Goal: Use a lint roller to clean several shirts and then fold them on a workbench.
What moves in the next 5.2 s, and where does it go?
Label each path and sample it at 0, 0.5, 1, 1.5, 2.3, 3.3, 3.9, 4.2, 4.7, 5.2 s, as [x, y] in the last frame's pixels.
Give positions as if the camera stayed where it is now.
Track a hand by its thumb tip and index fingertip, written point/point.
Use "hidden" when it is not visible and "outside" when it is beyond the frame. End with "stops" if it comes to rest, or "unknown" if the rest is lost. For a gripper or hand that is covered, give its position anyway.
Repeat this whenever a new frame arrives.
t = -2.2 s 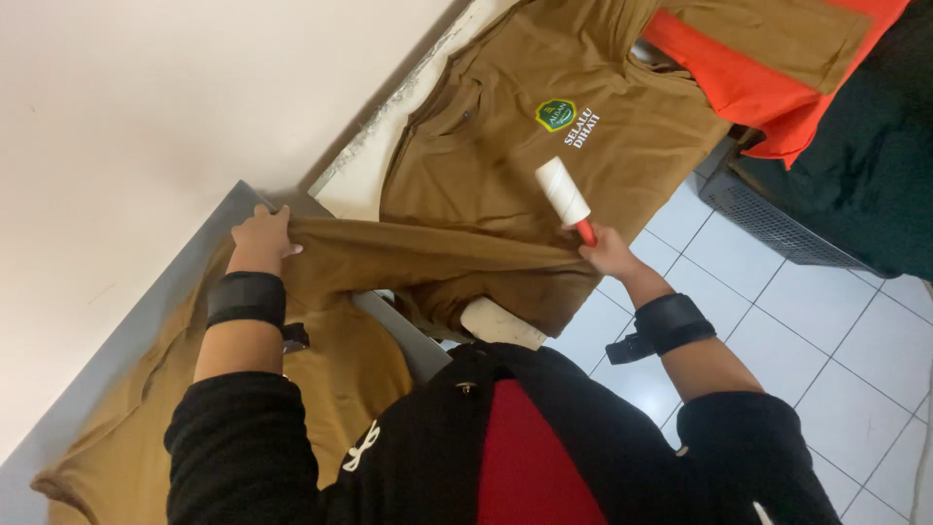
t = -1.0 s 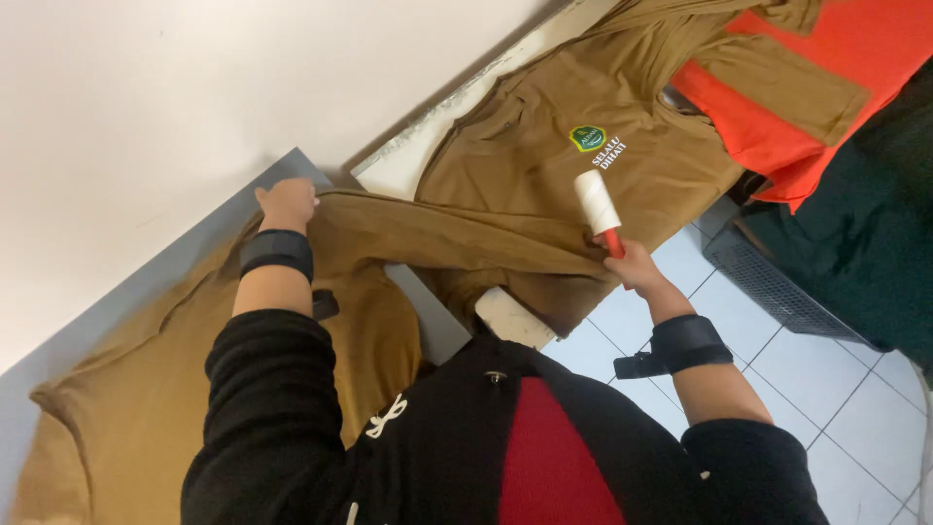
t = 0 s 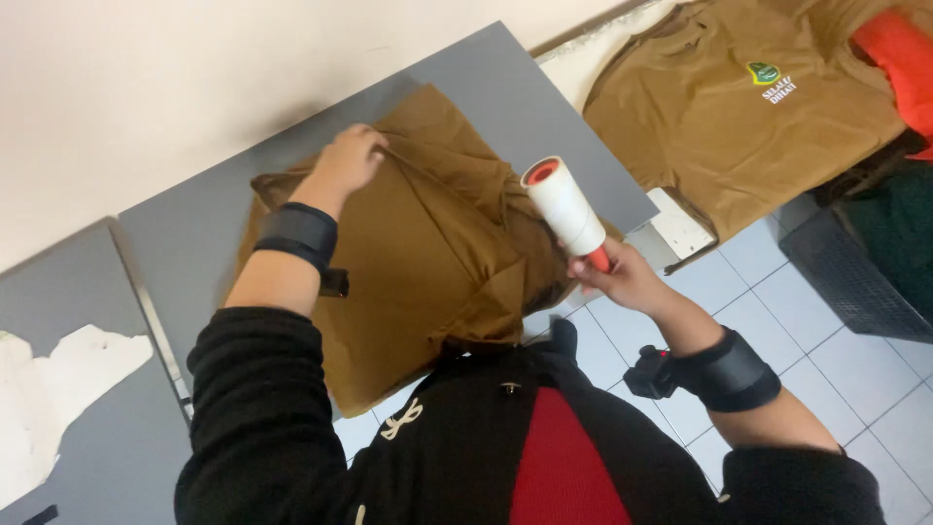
lint roller with red handle: [567, 213] [558, 150] [498, 122] [475, 117] [470, 73] [523, 96] [465, 234] [497, 171] [489, 208] [483, 227]
brown printed shirt: [415, 255] [421, 229] [453, 214] [451, 226] [449, 232] [455, 229] [454, 225] [459, 242] [442, 236] [436, 237]
left hand: [380, 158]/[384, 146] [515, 253]/[542, 224] [466, 265]/[463, 270] [486, 344]/[453, 353] [361, 391]/[351, 400] [412, 412]/[384, 384] [423, 415]/[367, 395] [412, 410]/[350, 397] [400, 357]/[394, 331] [408, 335]/[407, 307]
right hand: [575, 268]/[562, 245] [562, 200]/[560, 187] [530, 157]/[522, 145] [510, 144]/[493, 133] [499, 102]/[494, 80] [543, 116]/[557, 108] [503, 246]/[509, 231] [522, 192]/[533, 177] [520, 229]/[533, 219] [510, 254]/[514, 239]

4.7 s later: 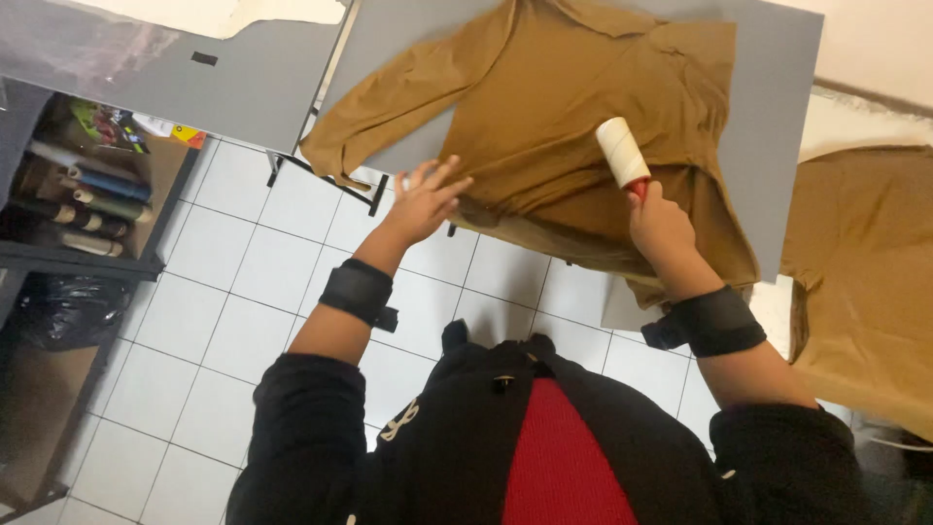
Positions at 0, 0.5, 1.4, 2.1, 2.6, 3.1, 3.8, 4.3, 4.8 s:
lint roller with red handle: [625, 157] [597, 166] [588, 145] [485, 222] [506, 198] [500, 210] [552, 189] [524, 203] [687, 178]
brown printed shirt: [576, 131] [595, 132] stops
left hand: [455, 204]/[468, 181] [474, 195]/[492, 176] [474, 210]/[488, 166] [445, 223]/[487, 158] [445, 224]/[489, 158] [443, 223]/[487, 159] [445, 216]/[489, 151] [448, 217]/[489, 153] [447, 223]/[488, 159]
right hand: [632, 196]/[650, 199] [606, 208]/[620, 201] [597, 184]/[623, 176] [529, 253]/[534, 241] [536, 235]/[551, 222] [538, 248]/[548, 238] [573, 234]/[567, 243] [550, 244]/[545, 251] [685, 213]/[706, 218]

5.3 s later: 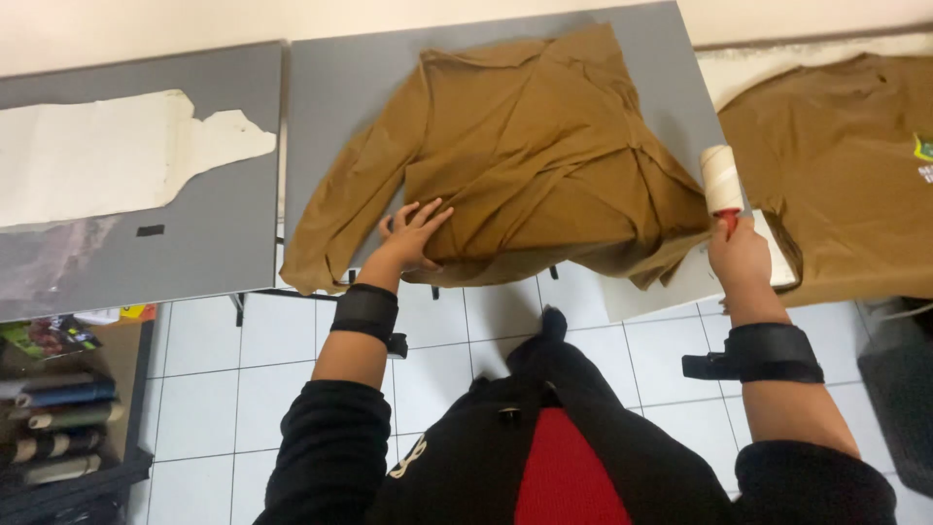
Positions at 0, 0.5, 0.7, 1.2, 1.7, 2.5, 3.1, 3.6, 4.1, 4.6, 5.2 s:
lint roller with red handle: [722, 185] [645, 131] [654, 93] [777, 45] [789, 43] [777, 34] stops
brown printed shirt: [525, 160] [525, 160] [525, 160] [525, 160] [525, 160] [525, 160] [526, 165] [545, 166] [595, 224] [604, 226] [605, 220]
left hand: [436, 279]/[450, 213] [451, 265]/[466, 202] [458, 267]/[474, 204] [470, 263]/[473, 203] [472, 271]/[474, 213] [472, 262]/[474, 199] [452, 229]/[448, 218] [458, 267]/[447, 267] [583, 211]/[610, 171] [573, 161]/[574, 162] [614, 212]/[620, 180]
right hand: [721, 224]/[741, 229] [675, 149]/[677, 140] [670, 122]/[675, 117] [790, 61]/[799, 58] [801, 26]/[813, 19] [642, 159]/[611, 145] [657, 184]/[677, 157] [739, 148]/[755, 135] [747, 201]/[758, 181] [723, 189]/[764, 168] [661, 198]/[663, 174]

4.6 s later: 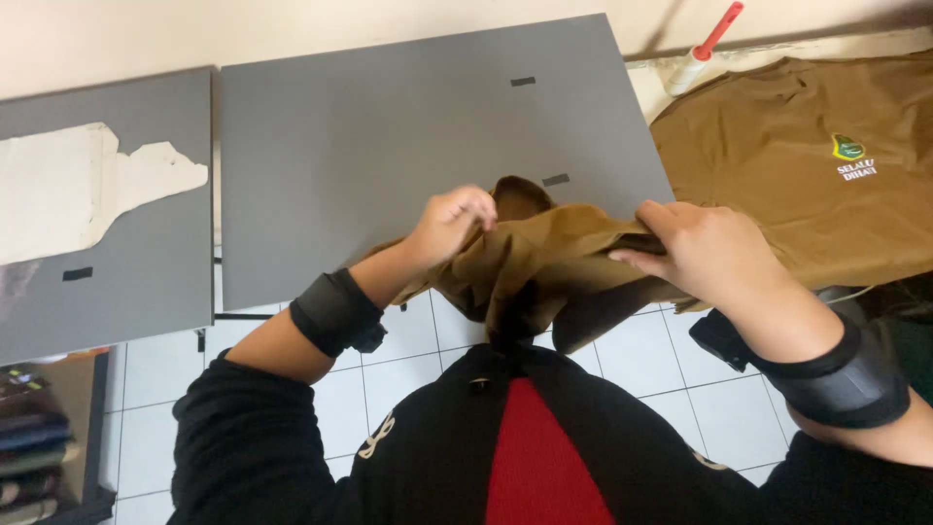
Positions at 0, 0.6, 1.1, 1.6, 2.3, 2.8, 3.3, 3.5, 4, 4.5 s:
brown printed shirt: [532, 262] [531, 259] [464, 304] [382, 363] [445, 230] [437, 142] [427, 25] [468, 130] [485, 170] [495, 207]
left hand: [483, 209]/[484, 209] [522, 266]/[525, 234] [385, 334]/[390, 321] [229, 402]/[234, 398] [146, 303]/[179, 250] unknown
right hand: [621, 249]/[659, 228] [561, 257]/[559, 235] [495, 292]/[485, 286] [508, 319]/[504, 316] [705, 197]/[683, 178] unknown

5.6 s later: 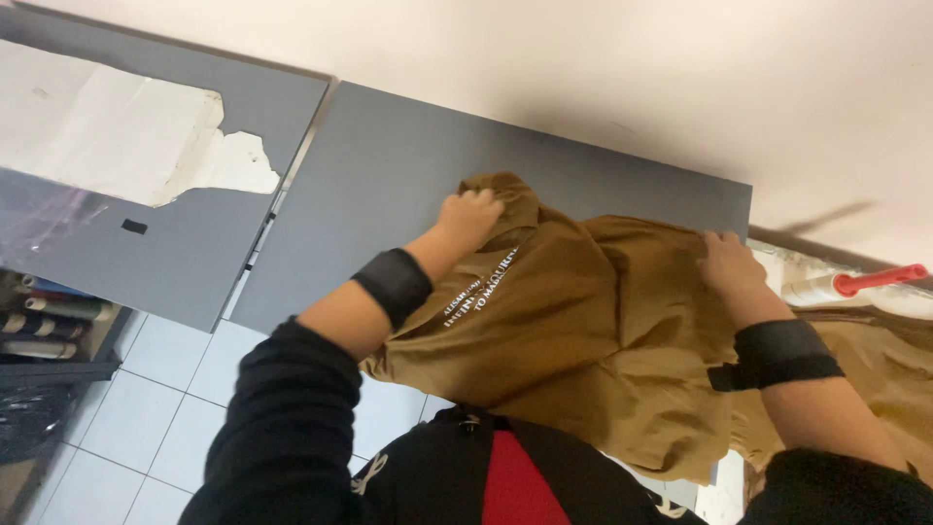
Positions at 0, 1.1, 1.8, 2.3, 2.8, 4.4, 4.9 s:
brown printed shirt: [583, 328] [555, 330] [530, 345] [513, 338] [470, 279] [501, 204] [501, 204]
left hand: [483, 220]/[489, 210] [364, 248]/[353, 236] [456, 243]/[436, 241] [431, 161]/[442, 144] [391, 52]/[384, 28] [385, 291]/[380, 245] [404, 341]/[378, 308]
right hand: [699, 264]/[704, 234] [709, 308]/[713, 281] [678, 301]/[678, 279] [743, 276]/[737, 264] [734, 212]/[758, 183] unknown

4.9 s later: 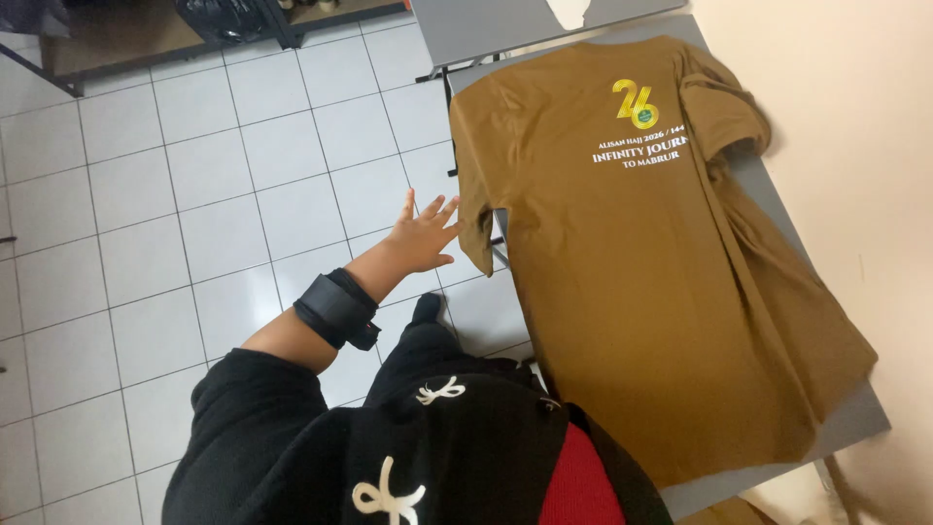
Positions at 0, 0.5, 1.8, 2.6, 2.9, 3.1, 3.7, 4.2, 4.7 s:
lint roller with red handle: hidden hidden [798, 395] [830, 484] [626, 469] [569, 452] [603, 505] [595, 508] [635, 521]
brown printed shirt: [649, 255] [649, 255] [649, 255] [610, 320] [611, 314] [603, 315] [587, 290] [583, 301] [601, 305]
left hand: [449, 263]/[462, 223] [461, 244]/[479, 210] [467, 255]/[501, 191] [470, 248]/[499, 185] [534, 202]/[539, 186] [620, 189]/[629, 193] [657, 167]/[701, 147] [487, 160]/[548, 130] [443, 184]/[497, 136]

